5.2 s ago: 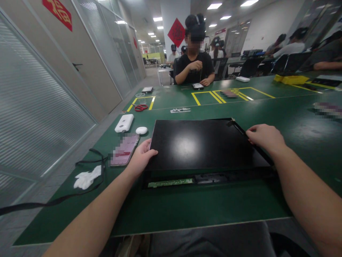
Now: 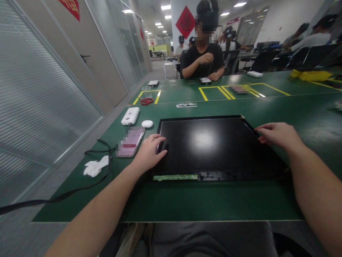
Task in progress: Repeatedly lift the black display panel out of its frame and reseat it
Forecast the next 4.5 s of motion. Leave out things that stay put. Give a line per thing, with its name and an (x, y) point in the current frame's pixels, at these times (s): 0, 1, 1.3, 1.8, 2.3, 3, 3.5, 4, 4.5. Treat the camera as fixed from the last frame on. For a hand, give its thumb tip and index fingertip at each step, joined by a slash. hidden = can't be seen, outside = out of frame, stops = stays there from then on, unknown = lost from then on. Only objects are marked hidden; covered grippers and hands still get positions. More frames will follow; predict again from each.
black display panel: (211, 143) (210, 143) (210, 143) (210, 141) (209, 139) (208, 139) (208, 139) (208, 139) (207, 135)
left hand: (164, 150)/(165, 140) (159, 147)/(161, 137) (157, 146)/(160, 136) (158, 142)/(159, 130) (157, 138)/(155, 130) (161, 137)/(163, 132) (165, 141)/(164, 131) (165, 142)/(165, 133) unknown
right hand: (257, 131)/(255, 133) (263, 130)/(261, 131) (259, 135)/(260, 138) (259, 136)/(259, 138) (259, 136)/(259, 138) (258, 136)/(259, 138) (258, 135)/(259, 138) (258, 135)/(259, 137) (258, 129)/(258, 131)

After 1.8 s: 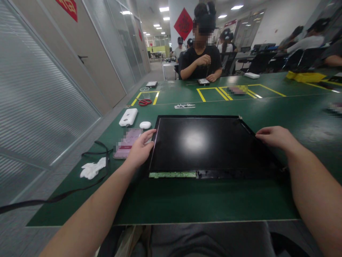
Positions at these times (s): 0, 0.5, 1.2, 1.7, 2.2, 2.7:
left hand: (156, 143)/(157, 131) (155, 139)/(153, 131) (159, 138)/(161, 133) (163, 142)/(162, 132) (163, 143)/(163, 134) unknown
right hand: (256, 136)/(256, 138) (256, 136)/(256, 138) (255, 136)/(256, 138) (255, 135)/(256, 138) (254, 136)/(256, 138) (255, 129)/(254, 131)

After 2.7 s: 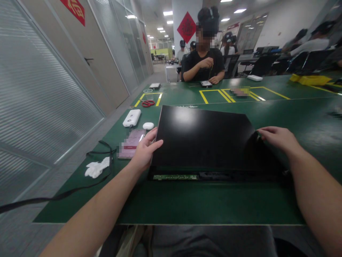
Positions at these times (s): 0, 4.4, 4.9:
black display panel: (207, 137) (285, 121) (275, 109)
right hand: (258, 132)/(258, 134) (292, 136)/(299, 133) (299, 124)/(305, 120)

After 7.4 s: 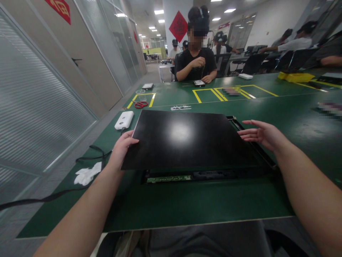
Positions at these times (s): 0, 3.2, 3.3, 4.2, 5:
black display panel: (185, 138) (203, 143) stops
left hand: (140, 141)/(139, 133) (158, 153)/(157, 142) (158, 153)/(157, 142) (157, 154)/(157, 143) (165, 172)/(171, 152)

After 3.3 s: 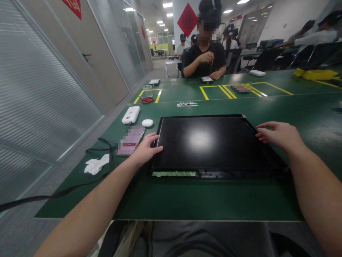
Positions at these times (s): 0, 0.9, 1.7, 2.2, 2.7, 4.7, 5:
black display panel: (209, 141) (210, 141) (209, 141) (209, 141) (209, 141) (205, 137) (202, 134)
black display frame with green circuit board: (210, 143) (210, 143) (210, 143) (210, 143) (210, 143) (206, 140) (202, 137)
left hand: (164, 148)/(162, 138) (162, 149)/(162, 139) (170, 167)/(176, 148) (166, 168)/(177, 157) (167, 167)/(178, 158) (157, 138)/(156, 133) (155, 137)/(149, 128)

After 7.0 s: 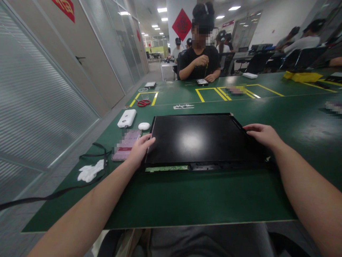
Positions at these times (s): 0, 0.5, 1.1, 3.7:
black display panel: (198, 136) (199, 137) (201, 133) (278, 115)
left hand: (158, 139)/(156, 135) (161, 145)/(157, 135) (160, 145)/(155, 133) (162, 148)/(162, 140)
right hand: (247, 133)/(243, 130) (246, 133)/(241, 128) (244, 128)/(242, 127) (290, 123)/(297, 125)

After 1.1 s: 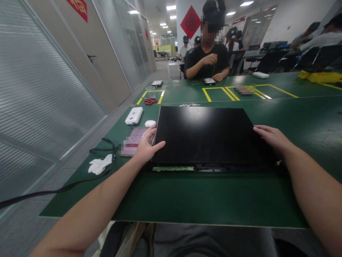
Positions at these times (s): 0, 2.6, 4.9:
black display panel: (207, 133) (291, 117) (267, 114)
left hand: (166, 143)/(161, 131) (167, 146)/(168, 138) (165, 142)/(165, 132)
right hand: (252, 129)/(251, 128) (304, 127)/(312, 128) (300, 121)/(308, 120)

